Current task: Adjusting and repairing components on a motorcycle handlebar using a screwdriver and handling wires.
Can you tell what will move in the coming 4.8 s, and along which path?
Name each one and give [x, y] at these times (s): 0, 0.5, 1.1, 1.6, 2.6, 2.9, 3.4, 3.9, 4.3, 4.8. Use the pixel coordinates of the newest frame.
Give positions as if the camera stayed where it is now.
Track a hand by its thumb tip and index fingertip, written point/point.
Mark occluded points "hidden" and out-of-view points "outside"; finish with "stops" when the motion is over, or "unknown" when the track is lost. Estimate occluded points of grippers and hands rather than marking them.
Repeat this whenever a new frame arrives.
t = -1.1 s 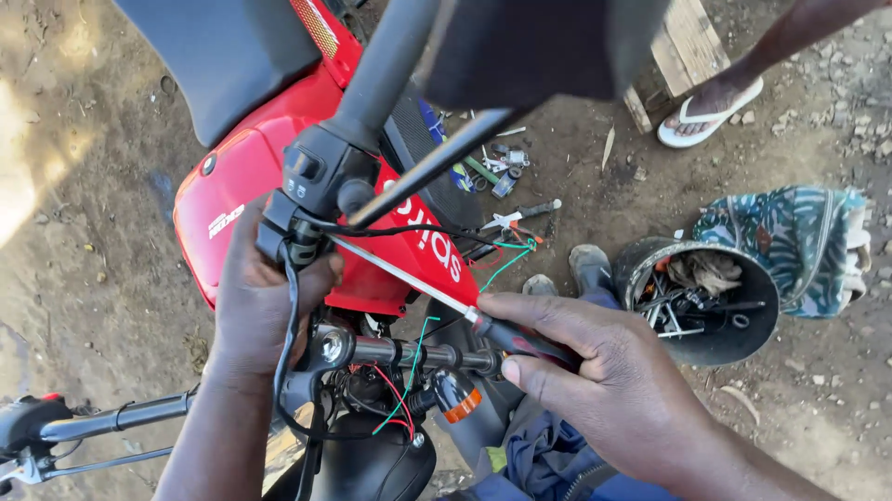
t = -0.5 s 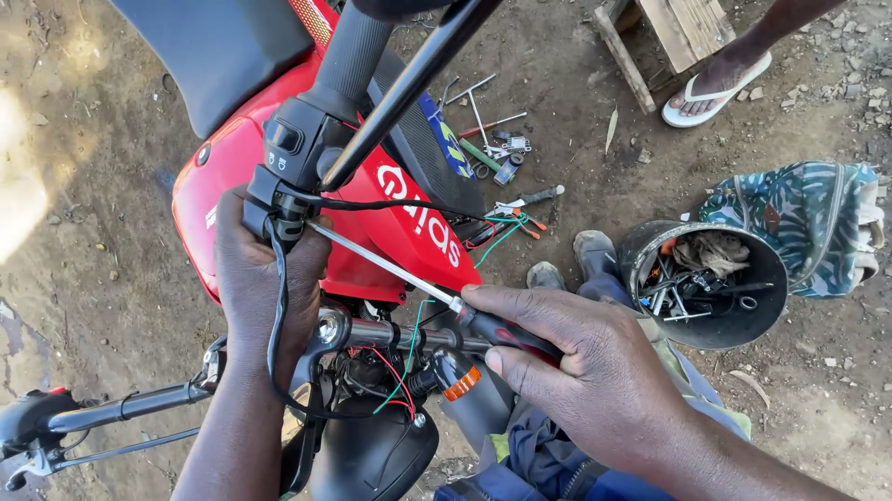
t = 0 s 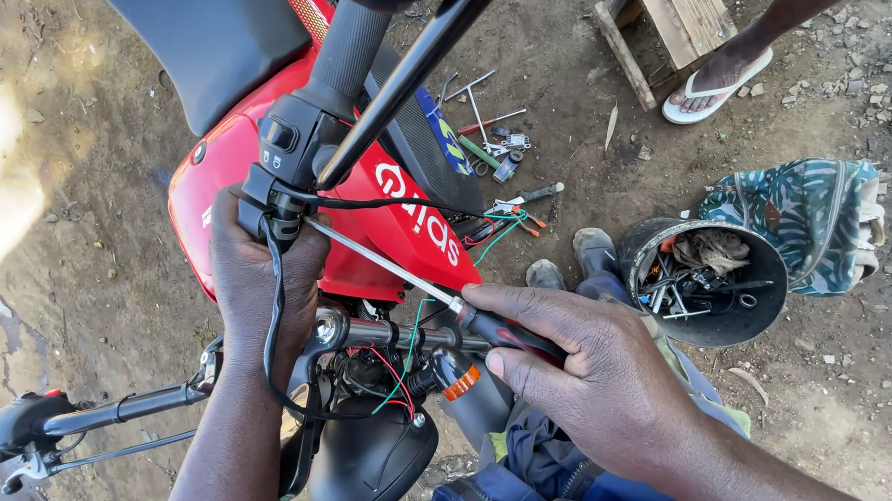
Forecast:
screwdriver with black and red handle: [446, 299] [452, 279] [438, 287] [458, 294] [458, 290] [457, 289] [465, 287] [463, 282] [462, 282] [465, 273]
left hand: [317, 218]/[285, 194] [314, 221]/[284, 198] [315, 232]/[284, 211] [316, 227]/[284, 217] [322, 215]/[271, 207] [323, 214]/[273, 203] [305, 211]/[258, 154] [313, 199]/[280, 182] [316, 200]/[281, 182] [320, 198]/[287, 198]
right hand: [496, 359]/[467, 291] [518, 334]/[519, 302] [504, 339]/[464, 298] [518, 344]/[485, 284] [506, 368]/[485, 280] [515, 354]/[476, 286] [504, 360]/[486, 276] [509, 355]/[478, 268] [510, 355]/[478, 269] [508, 329]/[506, 277]

